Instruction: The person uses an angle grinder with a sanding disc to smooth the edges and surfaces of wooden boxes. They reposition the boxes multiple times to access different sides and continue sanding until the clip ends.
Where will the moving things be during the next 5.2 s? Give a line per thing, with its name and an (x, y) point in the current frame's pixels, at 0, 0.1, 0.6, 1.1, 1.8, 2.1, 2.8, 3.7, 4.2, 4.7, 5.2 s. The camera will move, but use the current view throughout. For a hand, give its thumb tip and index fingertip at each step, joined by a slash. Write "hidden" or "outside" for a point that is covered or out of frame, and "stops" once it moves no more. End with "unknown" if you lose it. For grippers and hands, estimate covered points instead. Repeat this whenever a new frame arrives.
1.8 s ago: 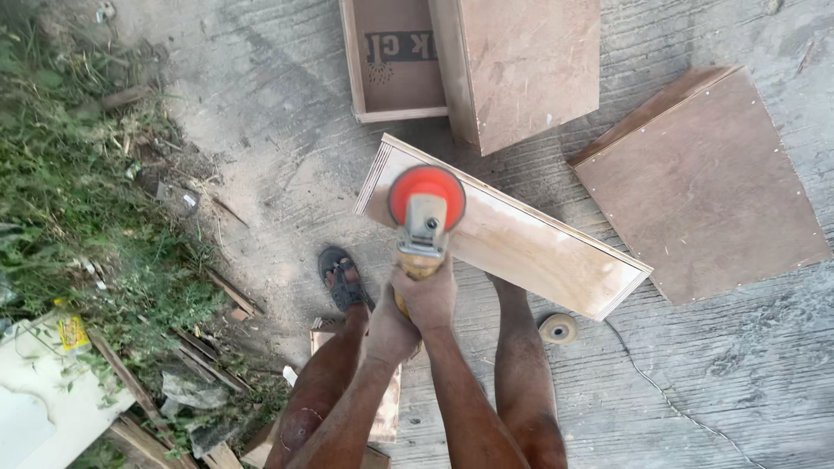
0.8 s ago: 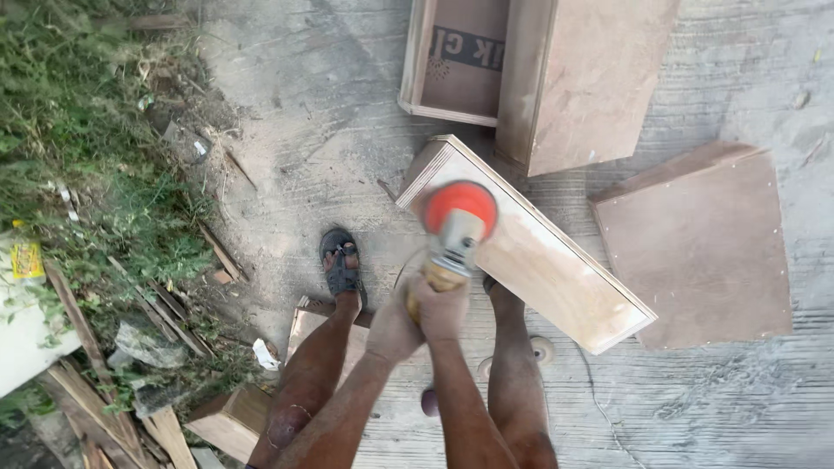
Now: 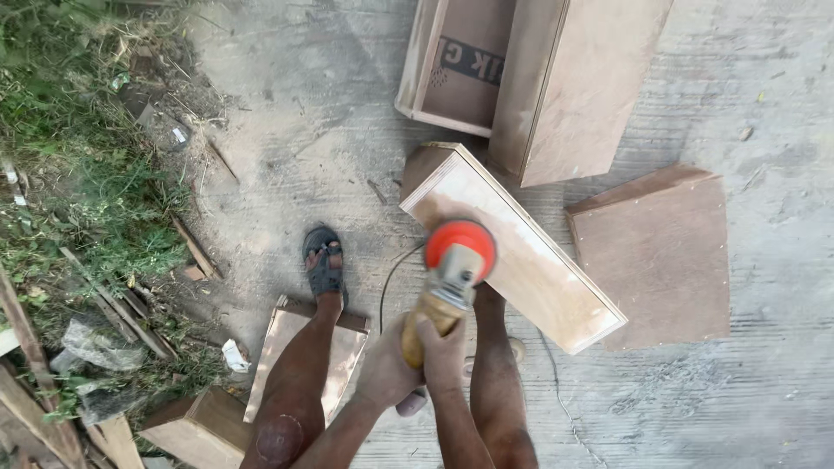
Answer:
yellow angle grinder with red sanding disc: (446, 293) (405, 283) (303, 259) (311, 255) (320, 252) (348, 256) (434, 273) (567, 312) (585, 322) (602, 340) (628, 366)
shallow tapered plywood box: (511, 250) (511, 250) (511, 250) (553, 225) (657, 285) (617, 286) (652, 291) stops
left hand: (435, 368)/(413, 316) (414, 356)/(383, 309) (338, 300)/(334, 284) (341, 303)/(334, 282) (349, 299)/(344, 277) (374, 302)/(362, 270) (433, 360)/(405, 304) (545, 395)/(517, 340) (558, 401)/(536, 344) (576, 423)/(554, 363) (595, 442)/(577, 371)
right hand: (422, 316)/(440, 295) (413, 315)/(431, 285) (453, 254)/(505, 222) (479, 183)/(507, 144) (718, 354)/(740, 344) (669, 377)/(674, 357) (487, 377)/(484, 350) (539, 336)/(562, 316) (561, 343)/(577, 329) (576, 360)/(586, 346) (605, 376)/(612, 363)

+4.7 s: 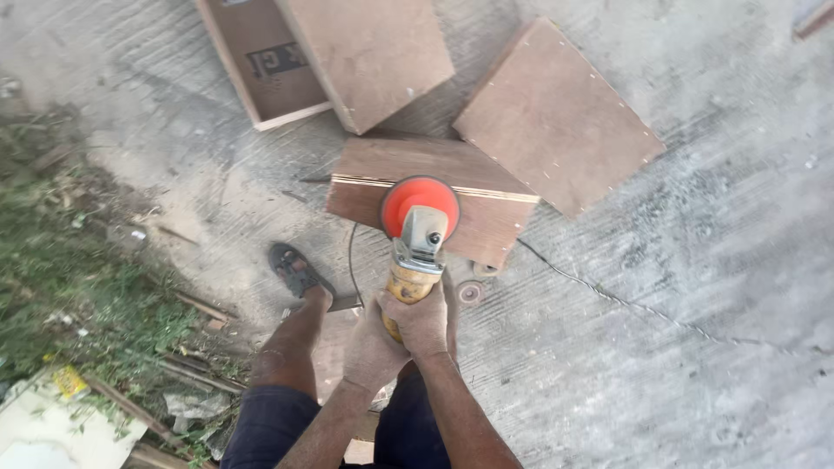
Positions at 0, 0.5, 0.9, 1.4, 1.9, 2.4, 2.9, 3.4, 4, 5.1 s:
yellow angle grinder with red sanding disc: (416, 264) (454, 270) (475, 270) (499, 273) (469, 268) (476, 268) (504, 259) (490, 283) (500, 259) (380, 251)
left hand: (427, 340)/(391, 304) (454, 346)/(417, 298) (474, 346)/(440, 293) (487, 341)/(461, 298) (465, 342)/(437, 298) (465, 343)/(439, 300) (480, 331)/(464, 294) (485, 335)/(471, 276) (482, 335)/(458, 282) (396, 325)/(355, 286)
right hand: (381, 297)/(407, 276) (415, 294)/(440, 276) (438, 291)/(458, 276) (465, 290)/(488, 271) (428, 293)/(451, 274) (437, 297)/(460, 277) (458, 289)/(473, 271) (457, 282)/(485, 248) (462, 283)/(482, 265) (349, 287)/(383, 261)

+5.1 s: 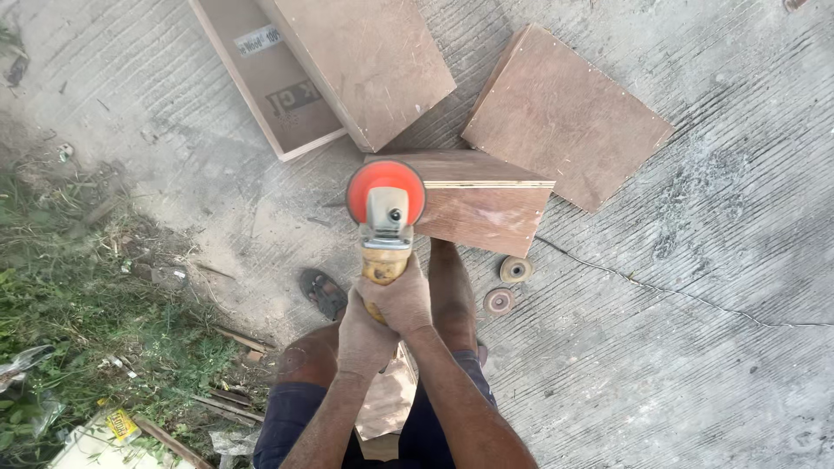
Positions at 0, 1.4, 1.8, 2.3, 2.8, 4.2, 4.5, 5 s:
yellow angle grinder with red sanding disc: (386, 248) (429, 270) (379, 260) (353, 268) (389, 268) (479, 262) (359, 272) (480, 268)
left hand: (408, 317)/(367, 285) (437, 341)/(399, 308) (411, 332)/(367, 302) (389, 334)/(351, 317) (415, 339)/(371, 307) (476, 334)/(449, 296) (394, 335)/(353, 305) (491, 334)/(454, 296)
right hand: (358, 282)/(390, 257) (397, 300)/(419, 278) (349, 298)/(384, 268) (328, 306)/(361, 271) (358, 305)/(393, 276) (445, 283)/(458, 268) (337, 308)/(374, 279) (447, 295)/(470, 271)

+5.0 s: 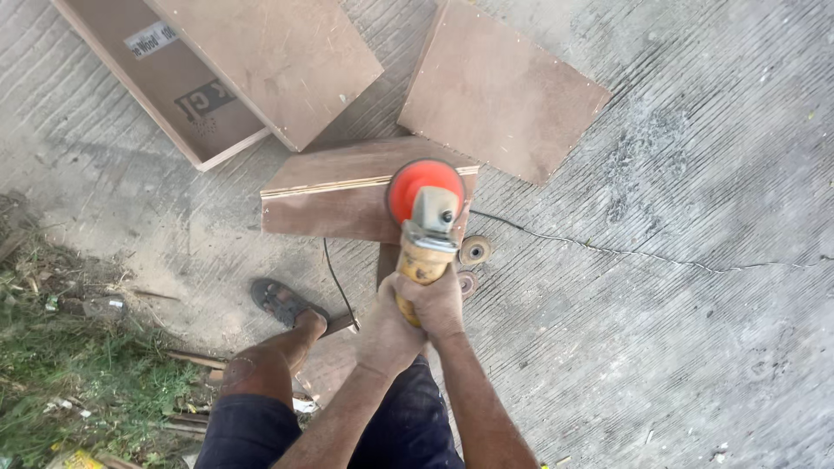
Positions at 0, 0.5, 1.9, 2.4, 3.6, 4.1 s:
yellow angle grinder with red sanding disc: (427, 248) (506, 259) (445, 226) (443, 218) (444, 228) (315, 244)
left hand: (442, 314)/(403, 278) (463, 331)/(456, 269) (443, 300)/(410, 247) (445, 297)/(411, 255) (447, 302)/(421, 262) (357, 314)/(313, 288)
right hand: (394, 278)/(419, 252) (476, 264)/(488, 244) (411, 238)/(432, 215) (412, 238)/(427, 218) (413, 247)/(429, 230) (290, 278)/(330, 245)

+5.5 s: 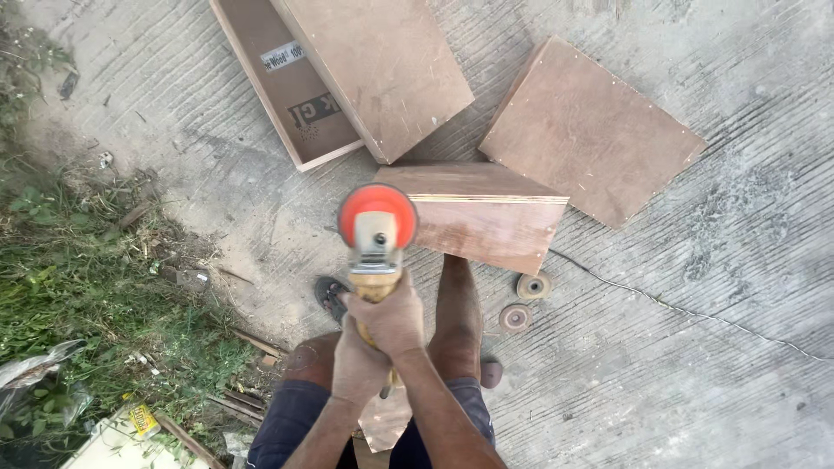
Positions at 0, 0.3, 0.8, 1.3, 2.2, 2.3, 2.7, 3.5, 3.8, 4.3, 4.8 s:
yellow angle grinder with red sanding disc: (375, 275) (413, 262) (403, 273) (452, 276) (305, 232) (265, 238) (264, 278) (217, 359) (224, 369) (237, 375) (255, 375)
shallow tapered plywood box: (469, 211) (469, 211) (469, 211) (469, 211) (469, 211) (469, 211) (469, 211) (371, 230) (351, 233) (369, 225) (331, 223)
left hand: (403, 336)/(365, 306) (433, 338)/(393, 294) (424, 345)/(377, 289) (466, 345)/(417, 293) (349, 297)/(308, 270) (316, 298)/(273, 275) (307, 328)/(281, 309) (252, 383)/(243, 368) (255, 390)/(249, 380) (273, 397)/(268, 383) (294, 400)/(287, 389)
right hand: (351, 294)/(386, 276) (384, 284)/(415, 263) (376, 295)/(404, 274) (421, 293)/(442, 275) (453, 232)/(508, 191) (450, 228)/(504, 189) (422, 244)/(467, 192) (371, 224)/(353, 184) (356, 224)/(337, 183) (371, 216)/(338, 172) (421, 227)/(424, 176)

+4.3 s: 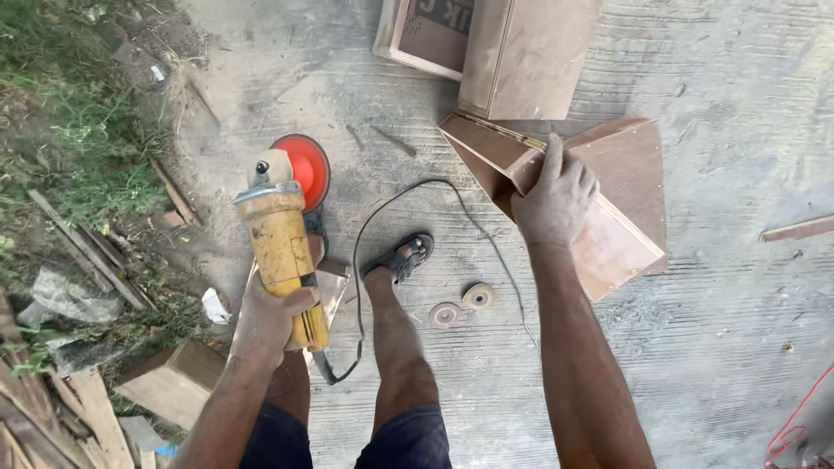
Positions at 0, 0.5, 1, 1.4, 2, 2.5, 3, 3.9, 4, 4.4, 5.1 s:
yellow angle grinder with red sanding disc: (280, 237) (295, 250) (317, 257) (315, 244) (290, 230) (284, 220) (287, 212) (325, 167) (337, 151) (369, 160) (419, 86)
shallow tapered plywood box: (554, 206) (510, 172) (509, 197) (497, 199) (476, 199) (442, 199) (436, 188) (505, 190) (531, 158) (553, 210) (573, 286)
left hand: (315, 289)/(304, 268) (328, 306)/(314, 286) (347, 311)/(328, 286) (349, 280)/(331, 262) (326, 275)/(311, 254) (315, 253)/(304, 237) (317, 255)/(308, 240) (360, 210)/(353, 182) (366, 217)/(359, 184) (389, 228)/(384, 201) (398, 143)/(391, 127)
right hand: (528, 192)/(558, 136) (569, 238)/(621, 204) (592, 261)/(626, 238) (555, 266)/(614, 244) (515, 268)/(547, 228) (452, 237)/(466, 198) (453, 230)/(464, 196) (457, 191)/(470, 164) (480, 158)/(496, 125) (502, 190)/(530, 160) (494, 225)/(512, 201)

